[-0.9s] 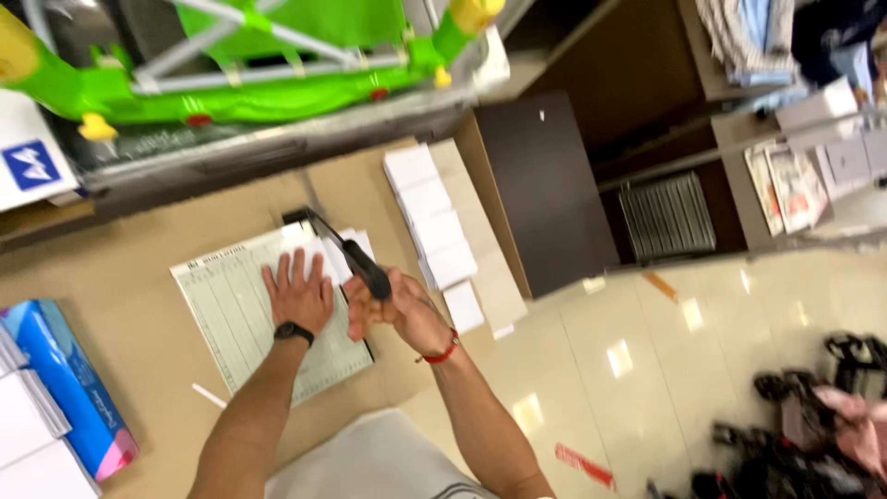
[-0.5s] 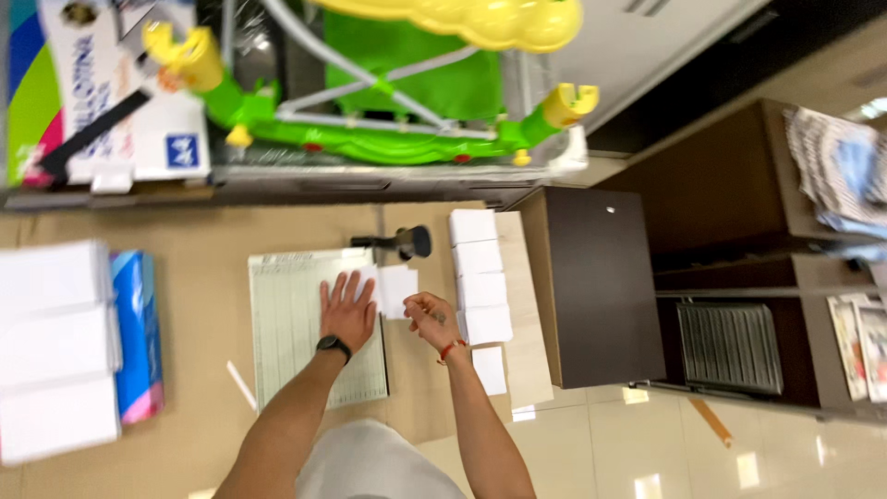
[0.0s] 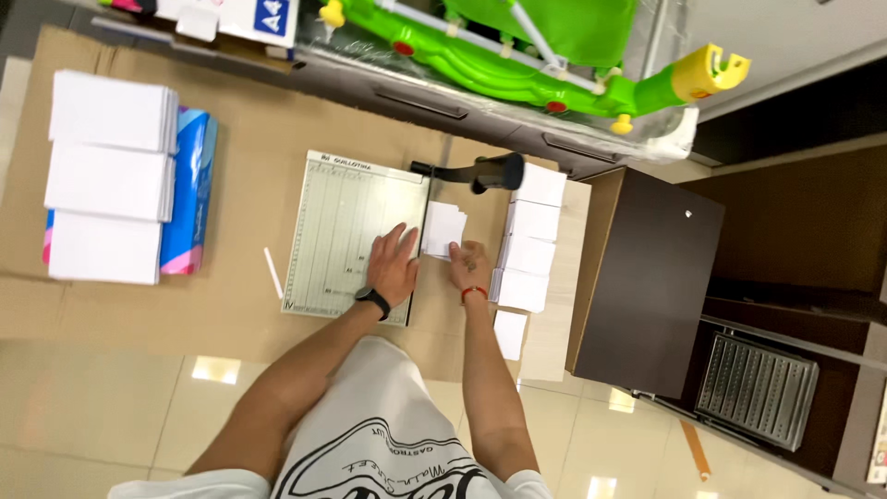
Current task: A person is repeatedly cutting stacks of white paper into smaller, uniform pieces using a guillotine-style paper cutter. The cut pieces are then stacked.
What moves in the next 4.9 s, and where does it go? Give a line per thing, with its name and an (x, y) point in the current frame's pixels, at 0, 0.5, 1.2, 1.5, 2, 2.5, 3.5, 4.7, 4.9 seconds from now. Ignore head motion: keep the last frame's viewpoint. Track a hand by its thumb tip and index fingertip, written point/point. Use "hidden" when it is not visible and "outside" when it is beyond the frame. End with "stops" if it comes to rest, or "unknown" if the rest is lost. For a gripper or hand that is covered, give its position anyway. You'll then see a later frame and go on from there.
rectangular white paper sheets: (104, 248) (104, 248) (104, 248) (116, 238) (107, 237) (108, 237) (315, 249) (412, 218) (413, 218)
left hand: (418, 255)/(418, 226) (328, 309)/(326, 287) (154, 309)/(143, 298) (127, 300)/(96, 285) (120, 300)/(75, 283) (120, 304)/(77, 288) (298, 263)/(306, 268) (397, 227)/(404, 206) (398, 228)/(405, 206)
right hand: (456, 241)/(463, 245) (327, 272)/(338, 273) (147, 285)/(126, 251) (156, 269)/(132, 244) (144, 268)/(119, 239) (142, 272)/(117, 236) (302, 268)/(304, 262) (434, 231)/(436, 230) (434, 230)/(436, 230)

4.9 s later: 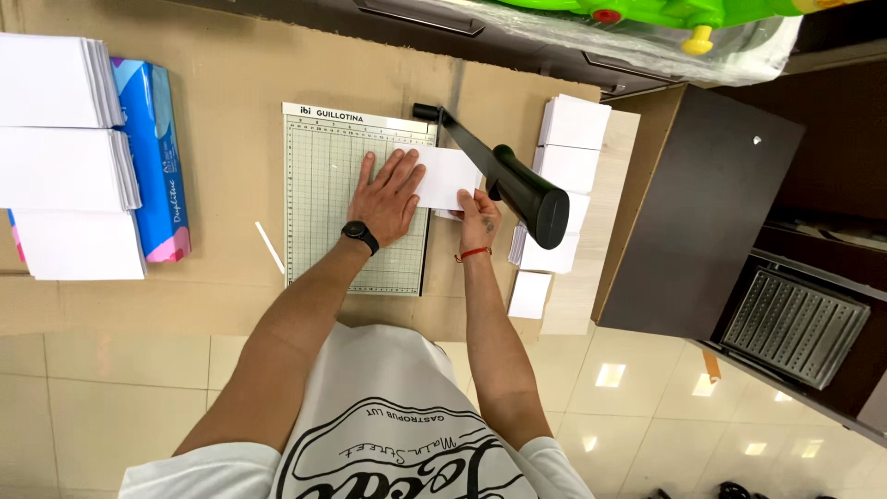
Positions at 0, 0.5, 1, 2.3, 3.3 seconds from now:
black guillotine blade arm with handle: (493, 166) (493, 166) (493, 166) (451, 279) (465, 280)
rectangular white paper sheets: (435, 177) (437, 176) (440, 178) (446, 179) (453, 178)
left hand: (419, 195)/(425, 166) (421, 195)/(427, 166) (424, 195)/(430, 167) (435, 195)/(444, 168) (445, 202)/(449, 171)
right hand: (461, 189)/(463, 187) (462, 188)/(466, 188) (464, 190)/(468, 191) (438, 338)/(446, 350) (497, 329)/(448, 333)

